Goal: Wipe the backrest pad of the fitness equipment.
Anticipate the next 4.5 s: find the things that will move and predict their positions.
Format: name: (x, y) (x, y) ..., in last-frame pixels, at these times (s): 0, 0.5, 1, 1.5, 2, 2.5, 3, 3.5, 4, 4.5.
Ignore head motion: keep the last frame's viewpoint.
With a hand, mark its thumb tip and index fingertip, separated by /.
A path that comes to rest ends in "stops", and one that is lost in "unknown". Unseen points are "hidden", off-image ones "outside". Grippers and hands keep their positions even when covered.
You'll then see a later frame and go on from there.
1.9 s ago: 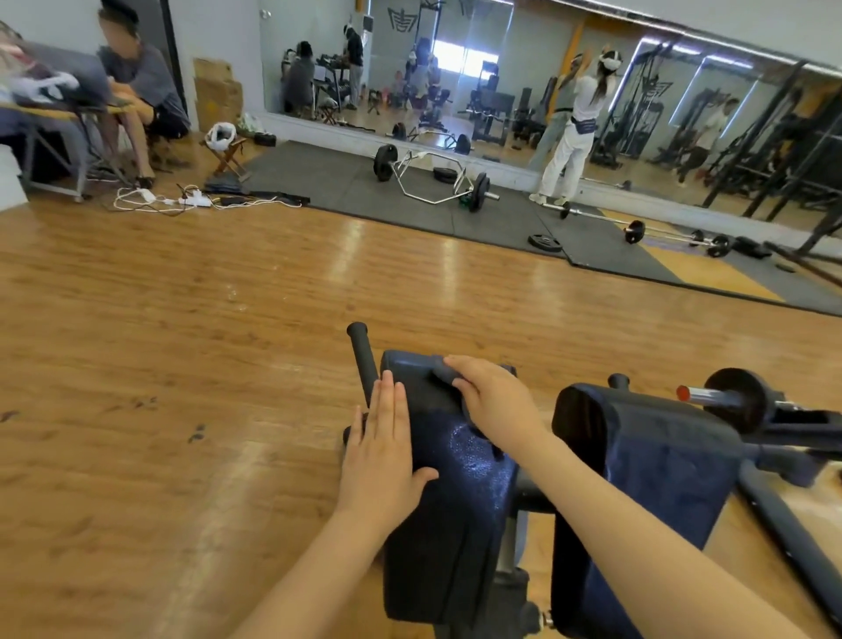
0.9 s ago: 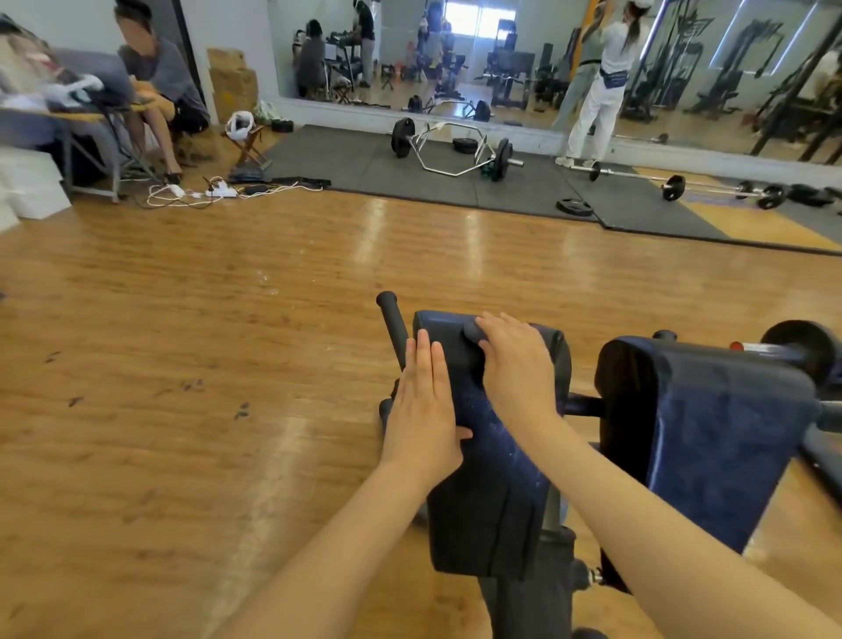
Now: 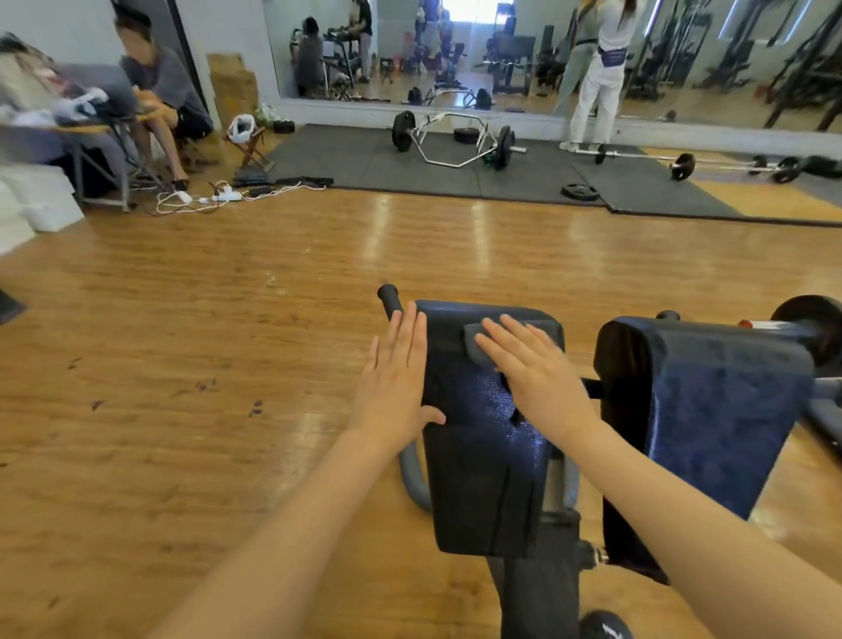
dark gray folded towel: (497, 348) (478, 358) (475, 383) (534, 425) (479, 420) (503, 439) (528, 453) (511, 499) (486, 489) (508, 508)
left hand: (452, 408)/(412, 307) (444, 416)/(428, 309) (442, 416)/(427, 310) (439, 419)/(425, 312) (425, 436)/(432, 320) stops
right hand: (518, 368)/(485, 329) (484, 394)/(452, 352) (481, 418)/(445, 384) (531, 463)/(505, 413) (492, 464)/(447, 434) (507, 487)/(466, 452) (540, 510)/(492, 474) (537, 563)/(481, 531) (485, 547)/(442, 501) (512, 562)/(472, 542)

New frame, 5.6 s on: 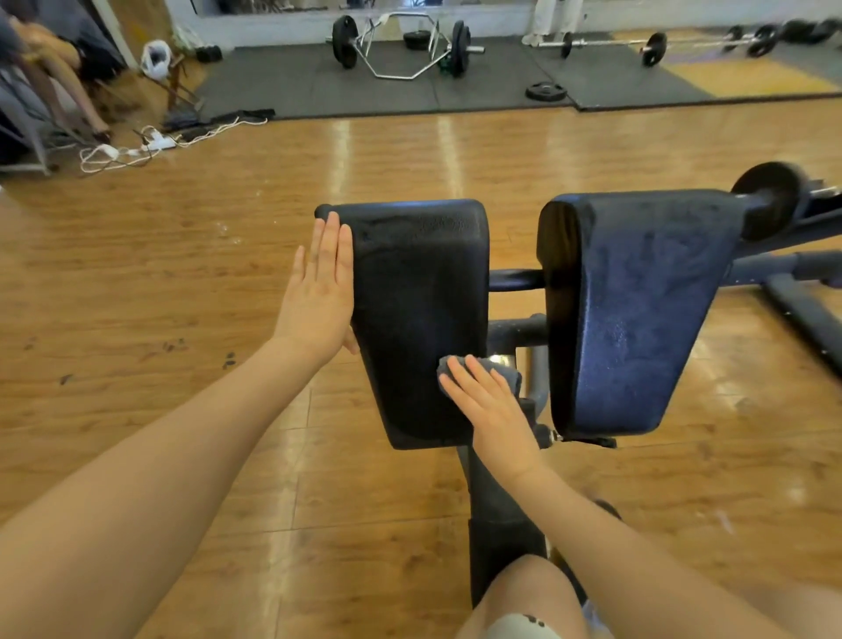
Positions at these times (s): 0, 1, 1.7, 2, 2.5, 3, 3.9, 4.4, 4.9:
dark gray folded towel: (480, 377) (483, 227) (477, 218) (485, 324) (481, 224) (489, 312) (490, 332) (492, 309) (492, 350)
left hand: (358, 348)/(336, 225) (441, 257)/(428, 204) stops
right hand: (480, 428)/(441, 372) (484, 218)/(474, 196) (494, 209)/(487, 188) (490, 319)/(477, 303) (487, 220)/(477, 200) (499, 296)/(489, 276) (481, 340)/(494, 309) (490, 313)/(493, 283) (490, 354)/(490, 322)

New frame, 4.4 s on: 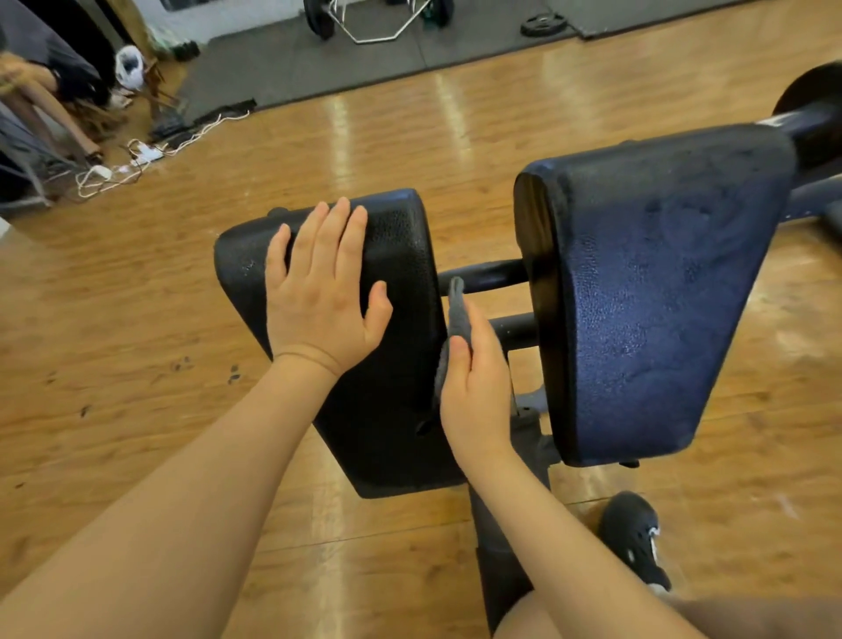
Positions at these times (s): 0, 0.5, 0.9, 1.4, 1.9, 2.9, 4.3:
dark gray folded towel: (454, 329) (462, 379) (337, 182) (289, 237) (258, 230) (349, 290) (250, 274)
left hand: (372, 276)/(348, 206) (378, 277)/(352, 211) (328, 279)/(296, 212) (307, 313)/(223, 278) (303, 315)/(226, 288) (403, 317)/(285, 263) (243, 263)/(203, 250)
right hand: (451, 337)/(454, 295) (460, 384)/(457, 344) (338, 185)/(322, 137) (309, 290)/(250, 262) (246, 258)/(212, 245) (339, 241)/(345, 201) (337, 214)/(335, 224)

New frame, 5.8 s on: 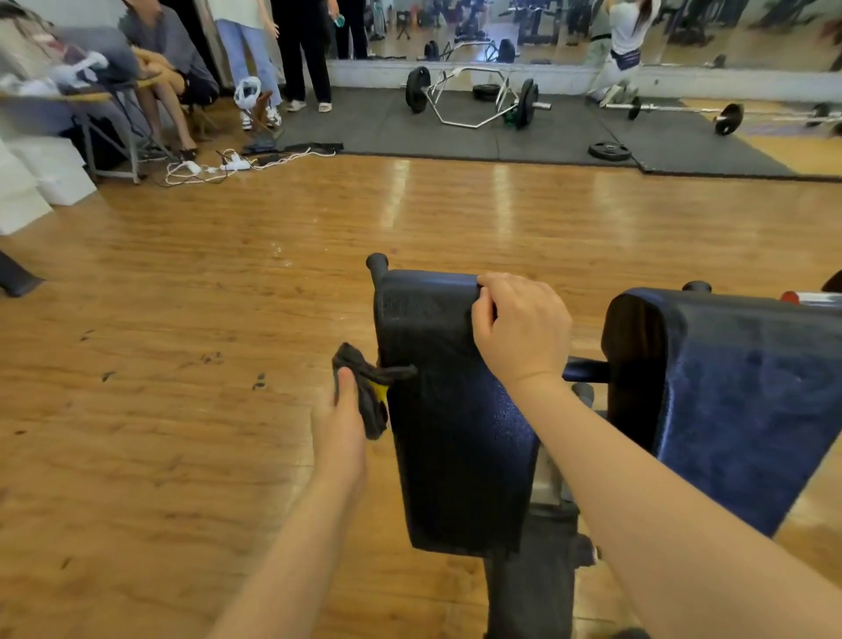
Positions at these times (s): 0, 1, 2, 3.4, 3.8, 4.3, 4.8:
dark gray folded towel: (364, 386) (367, 367) (391, 407) (430, 276) (441, 309) (497, 319) (521, 353)
left hand: (346, 366)/(370, 364) (348, 342)/(375, 341) (420, 417)/(394, 388) (462, 291)/(423, 238) (447, 305)/(400, 226) (499, 371)/(444, 262) (477, 397)/(435, 279)
right hand: (489, 288)/(478, 289) (488, 288)/(481, 284) (488, 287)/(479, 281) (531, 294)/(510, 275) (470, 262)/(465, 229) (486, 335)/(486, 290) (536, 395)/(508, 334)

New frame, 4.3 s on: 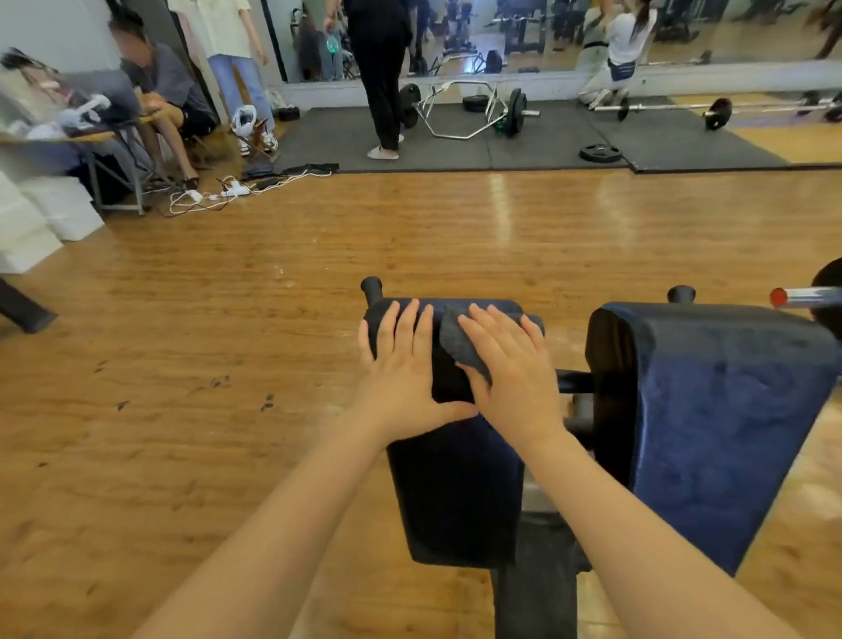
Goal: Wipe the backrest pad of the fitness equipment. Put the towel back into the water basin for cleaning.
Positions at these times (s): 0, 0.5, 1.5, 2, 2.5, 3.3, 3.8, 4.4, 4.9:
dark gray folded towel: (476, 343) (501, 373) outside hidden hidden hidden hidden hidden hidden
left hand: (480, 391)/(424, 293) (463, 416)/(418, 307) outside unknown
right hand: (467, 358)/(464, 315) (517, 411)/(486, 356) outside unknown

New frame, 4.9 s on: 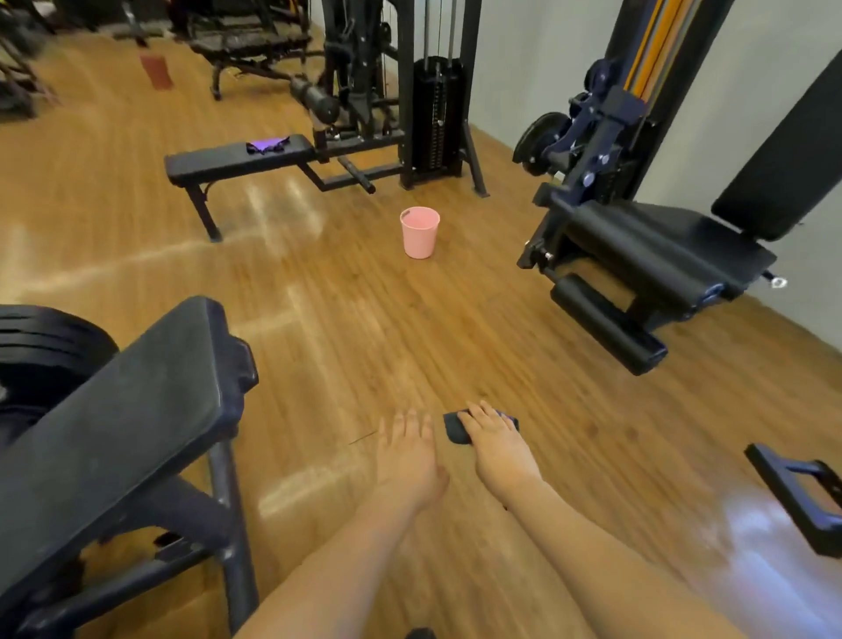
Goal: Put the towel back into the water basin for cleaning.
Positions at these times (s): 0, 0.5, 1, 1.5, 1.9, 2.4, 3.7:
dark gray folded towel: (476, 427) (414, 235) (398, 155) (405, 107) (415, 90) (424, 118) (421, 213)
left hand: (443, 460)/(426, 403) (389, 246)/(382, 221) (380, 142)/(380, 147) (407, 97)/(410, 98) (409, 82)/(410, 82) (421, 111)/(423, 112) (416, 209)/(416, 209)
right hand: (489, 439)/(459, 400) (422, 239)/(406, 219) (406, 162)/(395, 145) (404, 107)/(408, 103) (413, 85)/(418, 81) (428, 112)/(428, 118) (425, 210)/(427, 211)

